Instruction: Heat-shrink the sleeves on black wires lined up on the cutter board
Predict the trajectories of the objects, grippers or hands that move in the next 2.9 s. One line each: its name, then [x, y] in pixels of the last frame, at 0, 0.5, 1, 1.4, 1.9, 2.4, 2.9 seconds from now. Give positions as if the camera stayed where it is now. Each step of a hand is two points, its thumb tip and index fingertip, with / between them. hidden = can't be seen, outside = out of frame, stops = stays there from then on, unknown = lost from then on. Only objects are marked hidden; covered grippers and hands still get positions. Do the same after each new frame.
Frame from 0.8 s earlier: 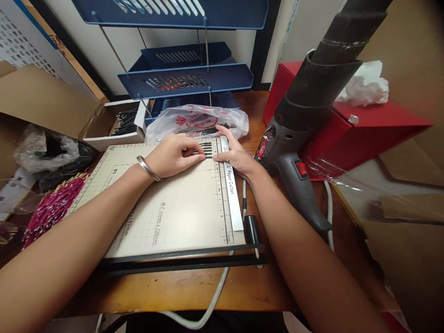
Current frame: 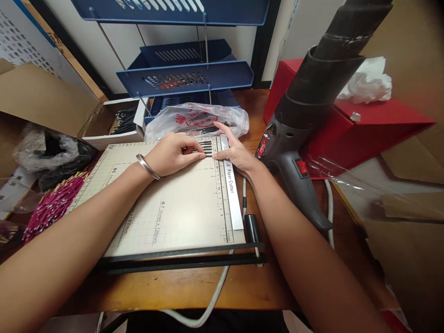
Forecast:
left hand: [205, 155]/[202, 156] [204, 155]/[202, 156] [205, 154]/[203, 157] [205, 155]/[204, 157] [204, 155]/[203, 158] [196, 148]/[195, 152] [195, 147]/[197, 150]
right hand: [213, 159]/[211, 122] [214, 158]/[211, 123] [213, 158]/[210, 123] [213, 159]/[210, 124] [213, 147]/[214, 124] [287, 167]/[295, 144] [287, 179]/[296, 151]

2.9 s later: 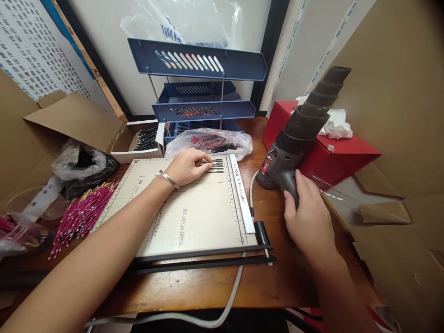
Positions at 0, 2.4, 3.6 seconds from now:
left hand: [210, 164]/[210, 166] [216, 158]/[210, 161] [201, 152]/[197, 158]
right hand: [287, 192]/[293, 169] [244, 157]/[240, 154] [304, 146]/[273, 139]

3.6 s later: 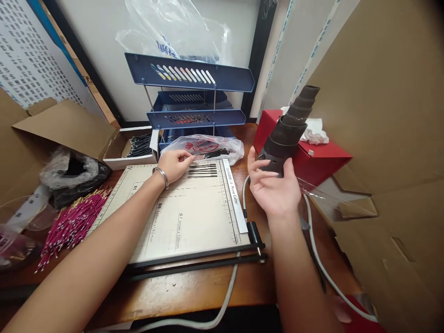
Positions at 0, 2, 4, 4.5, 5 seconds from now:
dark gray heat gun: [280, 151] [294, 79] [283, 88] [285, 87] [285, 84]
left hand: [195, 158]/[192, 163] [174, 169]/[150, 197] unknown
right hand: [288, 151]/[262, 145] [267, 82]/[273, 75] [257, 90]/[267, 80] [258, 90]/[269, 80] [261, 86]/[266, 74]

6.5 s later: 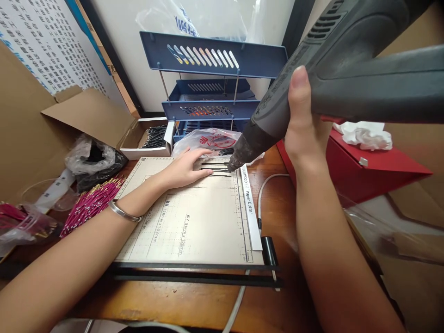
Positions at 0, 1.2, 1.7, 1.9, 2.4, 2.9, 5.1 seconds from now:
dark gray heat gun: [330, 63] [332, 64] [338, 66] [334, 68] [336, 70] [344, 69] [342, 73]
left hand: [213, 171]/[213, 154] [211, 162]/[210, 152] [213, 171]/[219, 165] [211, 167]/[217, 163] [215, 170]/[219, 163] [207, 152]/[204, 161] [213, 162]/[212, 165]
right hand: [290, 72]/[297, 58] [297, 70]/[308, 60] [302, 69]/[311, 58] [297, 71]/[311, 63] [300, 72]/[313, 67] [304, 77]/[317, 61] [305, 73]/[312, 63]

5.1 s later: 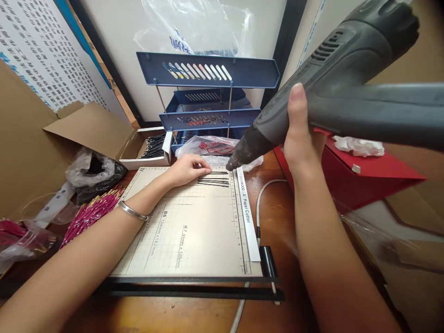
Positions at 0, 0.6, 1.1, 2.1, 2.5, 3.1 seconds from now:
dark gray heat gun: [327, 85] [341, 73] [343, 66] [330, 76] [321, 79] [323, 65]
bunch of short black sleeved wires: [214, 179] [213, 180] [213, 185] [215, 186] [214, 185] [211, 191]
left hand: [210, 171]/[210, 173] [168, 177]/[141, 191] [206, 196]/[207, 183] [217, 189]/[211, 170] [207, 182]/[206, 166] [204, 191]/[204, 173]
right hand: [292, 87]/[300, 76] [309, 76]/[313, 64] [304, 74]/[314, 53] [295, 84]/[305, 72] [293, 83]/[301, 73] [289, 77]/[296, 67]

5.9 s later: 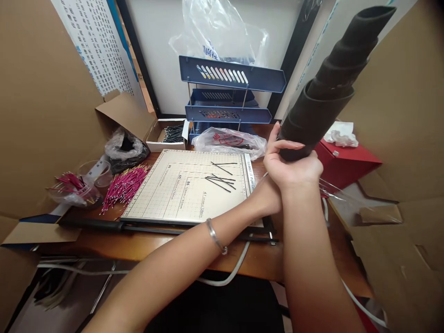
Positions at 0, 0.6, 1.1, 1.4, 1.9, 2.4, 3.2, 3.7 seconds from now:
dark gray heat gun: [302, 134] [302, 149] stops
bunch of short black sleeved wires: [221, 179] [223, 178] [225, 179] [227, 173] [226, 165] [224, 173] [224, 180] [222, 179]
left hand: [310, 190]/[310, 187] [216, 185]/[218, 185] [224, 183]/[220, 187] [232, 166]/[225, 170] [231, 166]/[223, 173] [223, 178]/[219, 183] [220, 173]/[218, 177] [221, 182]/[219, 180]
right hand: [310, 145]/[295, 124] [304, 159]/[292, 143] [309, 158]/[291, 143] [235, 166]/[242, 159] [227, 171]/[226, 173] [231, 178]/[236, 169] [234, 194]/[230, 200] [238, 191]/[238, 189]

